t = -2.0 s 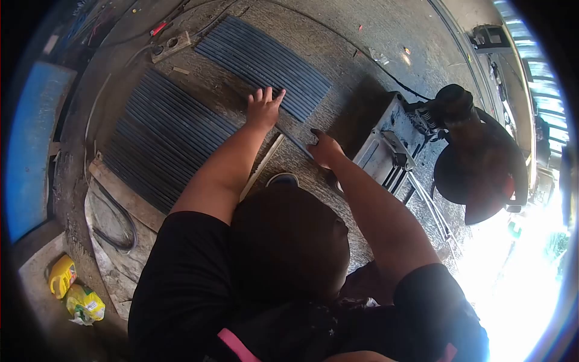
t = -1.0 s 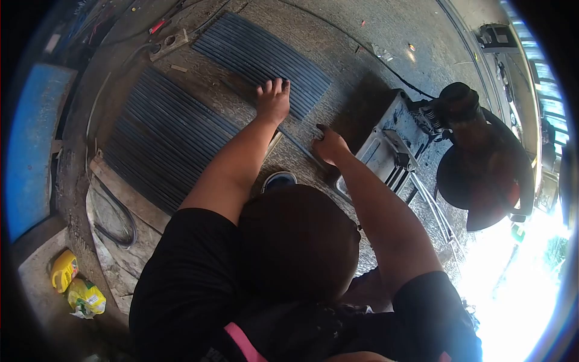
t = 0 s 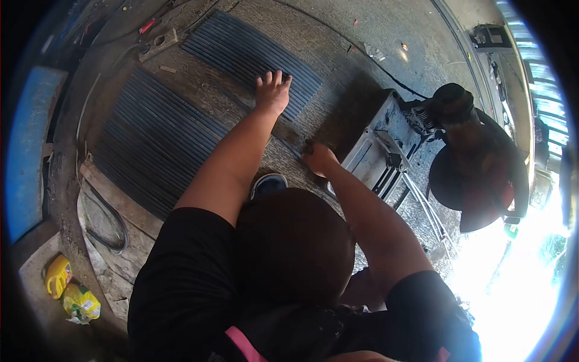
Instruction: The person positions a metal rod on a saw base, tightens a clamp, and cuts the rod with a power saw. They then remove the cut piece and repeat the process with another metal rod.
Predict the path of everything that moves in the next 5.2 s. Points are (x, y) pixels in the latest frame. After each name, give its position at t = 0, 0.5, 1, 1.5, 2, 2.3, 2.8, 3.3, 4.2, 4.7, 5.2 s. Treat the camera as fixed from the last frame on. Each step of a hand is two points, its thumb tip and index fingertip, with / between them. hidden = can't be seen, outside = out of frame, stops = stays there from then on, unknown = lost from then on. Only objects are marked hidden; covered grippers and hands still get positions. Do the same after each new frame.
vise clamp screw with handle: hidden hidden hidden hidden hidden hidden hidden (383, 270) (359, 217) (353, 216) (354, 220)
left hand: (282, 89)/(290, 77) (288, 84)/(294, 73) (286, 83)/(296, 71) (296, 80)/(302, 67) (300, 80)/(312, 65) (296, 99)/(300, 93) (372, 136)/(374, 133) (477, 221)/(477, 209) (361, 224)/(350, 208) (345, 214)/(332, 204) (363, 214)/(346, 209)
right hand: (303, 154)/(308, 141) (302, 158)/(307, 148) (305, 159)/(316, 152) (311, 159)/(320, 154) (307, 159)/(314, 154) (306, 156)/(312, 152) (363, 151)/(362, 145) (450, 199)/(450, 192) (358, 227)/(360, 223) (359, 234)/(360, 234) (372, 228)/(367, 228)

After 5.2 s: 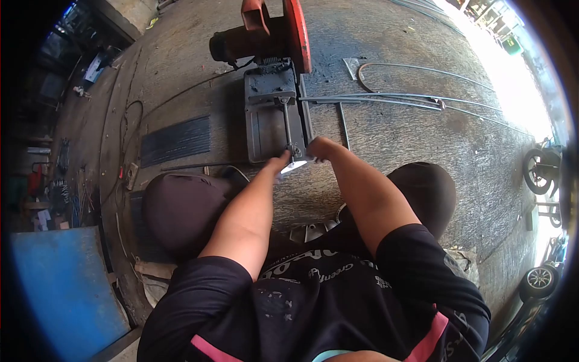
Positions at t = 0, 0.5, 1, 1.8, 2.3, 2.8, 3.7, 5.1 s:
short metal rod: (201, 166) (201, 166) (201, 166) (201, 166) (201, 166) (201, 166) (201, 166) (213, 167)
left hand: (289, 153)/(283, 163) (275, 156)/(264, 159) (287, 154)/(271, 153) (284, 152)/(270, 151) (280, 156)/(262, 154) (284, 171)/(270, 154) (277, 150)/(252, 154) (238, 139)/(240, 144)
right hand: (304, 155)/(305, 159) (308, 165)/(306, 167) (314, 162)/(312, 166) (315, 163)/(312, 167) (311, 168)/(307, 170) (313, 163)/(313, 166) (312, 160)/(308, 164) (250, 133)/(248, 135)

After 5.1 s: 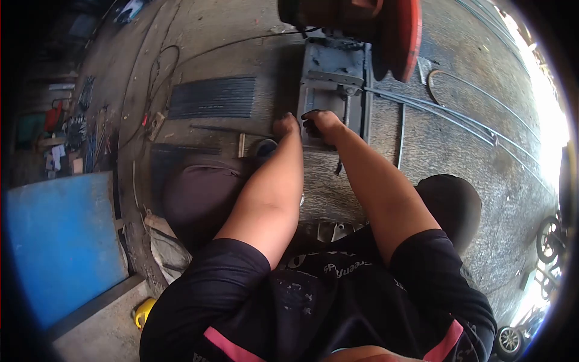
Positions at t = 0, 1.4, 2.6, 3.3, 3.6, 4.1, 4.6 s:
short metal rod: (249, 132) (260, 73) (315, 86) (312, 87) stops
left hand: (287, 114)/(287, 120) (235, 71)/(235, 77) (283, 77)/(289, 85) (285, 80)/(289, 88) (274, 80)/(286, 84) (268, 86)/(280, 89) (269, 85)/(280, 84)
right hand: (306, 115)/(302, 117) (294, 76)/(294, 74) (395, 101)/(392, 101) (401, 92)/(396, 95) (386, 92)/(382, 96) (400, 98)/(396, 101) (406, 101)/(400, 103)

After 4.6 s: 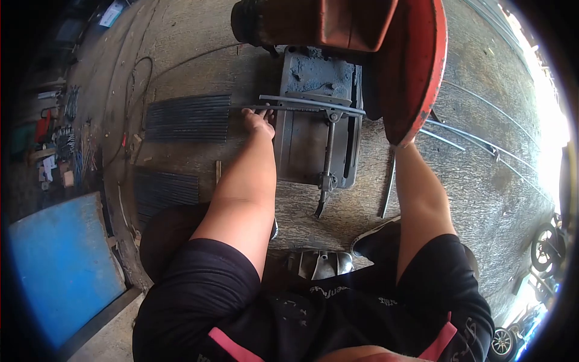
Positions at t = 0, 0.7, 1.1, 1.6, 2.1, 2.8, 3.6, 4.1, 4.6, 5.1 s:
short metal rod: (288, 109) (289, 109) (287, 108) (288, 104) (295, 106) (292, 105) (290, 104) (292, 104) (296, 105) (254, 101)
long metal rods: (450, 129) (447, 129) (446, 128) (446, 128) (451, 128) (450, 126) (452, 127) (465, 139) stops
left hand: (242, 109)/(255, 105) (241, 111)/(248, 104) (256, 106)/(261, 103) (247, 101)/(252, 100) (241, 98)/(249, 98) (231, 101)/(237, 99) (229, 99)/(236, 97) (229, 98)/(238, 102) (229, 99)/(240, 105) (231, 98)/(242, 107)
right hand: (401, 118)/(394, 120) (401, 114)/(393, 112) (381, 114)/(375, 115) (386, 109)/(384, 114) (381, 111)/(373, 110) (371, 108)/(364, 111) (363, 112)/(361, 108) (417, 80)/(405, 83) (405, 30)/outside (374, 148)/(410, 118)

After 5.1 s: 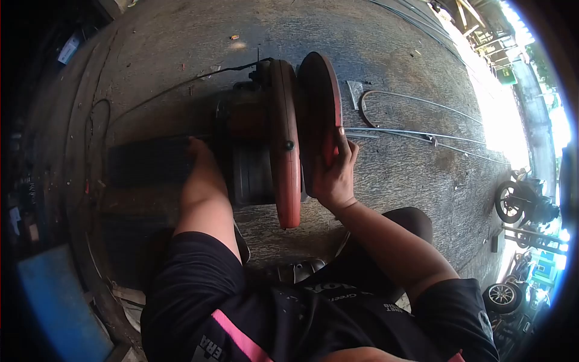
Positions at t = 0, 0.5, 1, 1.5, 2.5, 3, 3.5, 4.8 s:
right hand: (321, 156)/(344, 128) (317, 167)/(337, 145) (318, 167)/(337, 144) (314, 168)/(336, 145) (324, 153)/(342, 123) (316, 175)/(334, 150) stops

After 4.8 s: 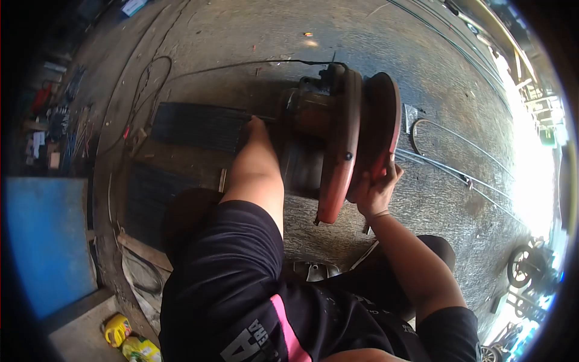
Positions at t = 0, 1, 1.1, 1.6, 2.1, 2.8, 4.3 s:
short metal rod: (270, 121) (270, 121) (272, 122) (274, 124) (273, 125) (270, 130) (199, 161)
left hand: (250, 115)/(252, 124) (253, 115)/(256, 126) (257, 116)/(261, 124) (260, 117)/(261, 124) (260, 118)/(262, 124) (246, 124)/(248, 131) (218, 158)/(201, 159)
right hand: (367, 173)/(392, 155) (369, 174)/(393, 155) (370, 174)/(394, 155) (368, 174)/(393, 154) (369, 174)/(394, 155) (369, 174)/(394, 155) (252, 180)/(253, 168)

